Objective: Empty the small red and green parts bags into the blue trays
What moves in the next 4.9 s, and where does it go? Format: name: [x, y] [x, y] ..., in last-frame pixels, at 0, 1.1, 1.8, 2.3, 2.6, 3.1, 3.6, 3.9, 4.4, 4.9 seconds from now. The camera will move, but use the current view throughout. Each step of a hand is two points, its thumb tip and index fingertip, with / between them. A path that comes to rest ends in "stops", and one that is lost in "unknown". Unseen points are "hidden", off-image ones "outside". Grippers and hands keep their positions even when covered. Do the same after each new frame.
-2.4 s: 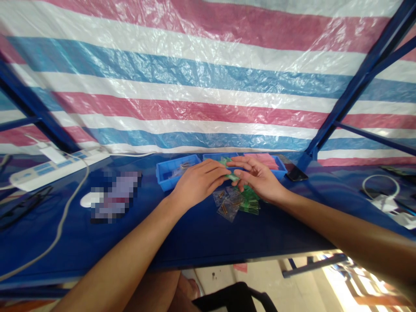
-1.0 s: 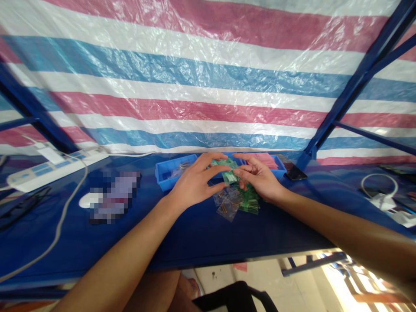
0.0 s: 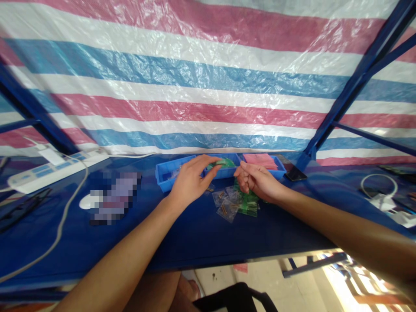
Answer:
clear parts bag: [228, 210] [229, 208] [228, 187] [227, 172] [230, 169] [232, 172] [231, 177] [231, 178] [230, 172] [217, 164]
left hand: [220, 169]/[222, 162] [218, 173]/[219, 166] [216, 174]/[228, 166] [224, 176]/[227, 171] [229, 182]/[232, 162] [225, 178]/[230, 174] [229, 183]/[230, 178] [227, 182]/[234, 172] [228, 180]/[231, 168] [217, 167]/[217, 164]
right hand: [242, 164]/[236, 176] [230, 199]/[227, 194] [230, 188]/[225, 180] [234, 178]/[228, 171] [235, 173]/[237, 179] [237, 173]/[234, 168] [234, 179]/[232, 171] [235, 175]/[233, 170] [236, 173]/[235, 181] [242, 164]/[233, 179]

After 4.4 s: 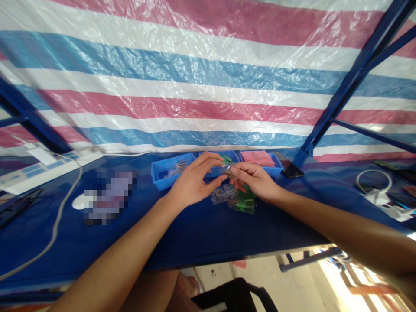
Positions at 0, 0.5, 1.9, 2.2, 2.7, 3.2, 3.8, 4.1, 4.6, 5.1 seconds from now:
clear parts bag: [226, 170] [213, 162] hidden hidden hidden hidden hidden hidden hidden hidden
clear parts bag: [231, 192] [231, 192] [231, 189] [234, 178] [230, 176] [226, 173] [228, 173] [227, 175] [230, 174] [226, 170]
left hand: [225, 178]/[227, 165] [213, 165]/[213, 161] [217, 177]/[219, 174] [231, 193]/[233, 183] [225, 183]/[229, 182] [223, 177]/[228, 167] [222, 177]/[227, 175] [225, 180]/[228, 174] [223, 179]/[229, 176] [226, 182]/[231, 162]
right hand: [232, 171]/[232, 178] [238, 161]/[230, 177] [227, 187]/[224, 179] [231, 176]/[231, 170] [233, 169]/[229, 170] [231, 174]/[232, 168] [233, 172]/[228, 172] [230, 178]/[228, 172] [234, 170]/[227, 172] [232, 173]/[234, 178]

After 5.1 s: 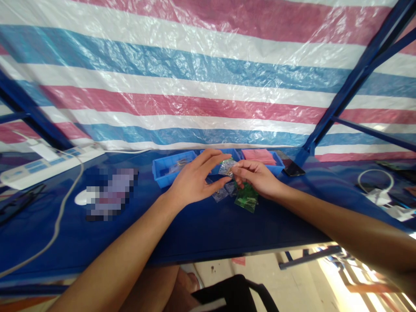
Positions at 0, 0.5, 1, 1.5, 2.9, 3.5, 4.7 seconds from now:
clear parts bag: [228, 167] [225, 163] [229, 170] [225, 165] [229, 169] [193, 143] hidden
left hand: [227, 179]/[232, 159] [222, 172]/[227, 169] [228, 182]/[233, 164] [223, 172]/[226, 170] [229, 179]/[233, 158] [190, 149]/[194, 145] [206, 165]/[213, 159]
right hand: [233, 170]/[235, 176] [237, 166]/[229, 164] [235, 170]/[238, 176] [235, 169]/[229, 165] [235, 165]/[236, 174] [235, 165]/[230, 173] [228, 189]/[223, 186]

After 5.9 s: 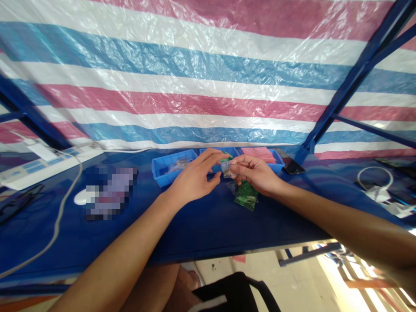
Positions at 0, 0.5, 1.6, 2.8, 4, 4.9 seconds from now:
clear parts bag: [228, 169] [228, 167] [229, 165] [188, 156] hidden hidden
clear parts bag: [205, 182] [205, 182] [205, 182] [205, 182] [208, 184] [224, 177]
left hand: [221, 173]/[231, 160] [227, 171]/[226, 172] [230, 181]/[231, 158] [188, 151]/[188, 154] [210, 188]/[218, 186] [225, 177]/[226, 162]
right hand: [233, 168]/[231, 166] [234, 166]/[230, 169] [234, 165]/[241, 175] [229, 179]/[230, 182] [228, 180]/[229, 182] [229, 179]/[227, 170]

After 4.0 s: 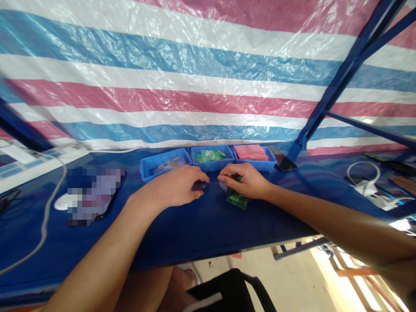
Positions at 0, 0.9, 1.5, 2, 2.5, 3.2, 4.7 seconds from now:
clear parts bag: [199, 185] [214, 177] [216, 176] [217, 176] [217, 175] [169, 155] hidden
left hand: [201, 189]/[210, 186] [216, 177]/[218, 161] [216, 178]/[216, 166] [219, 180]/[219, 167] [217, 177]/[218, 169] [171, 154]/[170, 145] [219, 171]/[220, 165]
right hand: [219, 180]/[221, 182] [220, 179]/[218, 169] [220, 177]/[220, 167] [221, 176]/[220, 166] [221, 176]/[221, 166] [223, 173]/[221, 167] [226, 177]/[222, 163]

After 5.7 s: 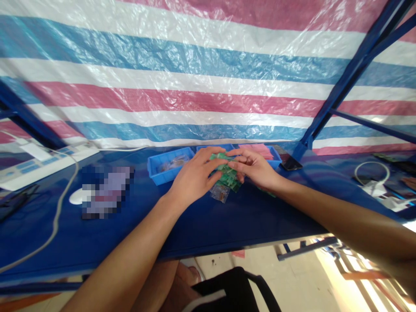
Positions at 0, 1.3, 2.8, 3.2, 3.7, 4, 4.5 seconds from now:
green parts bag: [225, 165] [224, 161] [226, 160] [229, 157] [229, 154] [220, 155] hidden
green parts bag: [229, 180] [229, 180] [229, 180] [229, 180] [229, 180] [231, 185] [224, 163]
left hand: [223, 173]/[231, 162] [226, 171]/[223, 155] [223, 167]/[225, 157] [223, 166]/[220, 143] [234, 193]/[237, 179] [229, 186]/[234, 183] [224, 169]/[225, 164]
right hand: [231, 165]/[227, 157] [230, 164]/[236, 171] [234, 159]/[230, 163] [234, 158]/[238, 164] [238, 156]/[229, 152] [227, 165]/[222, 158] [233, 172]/[226, 157]

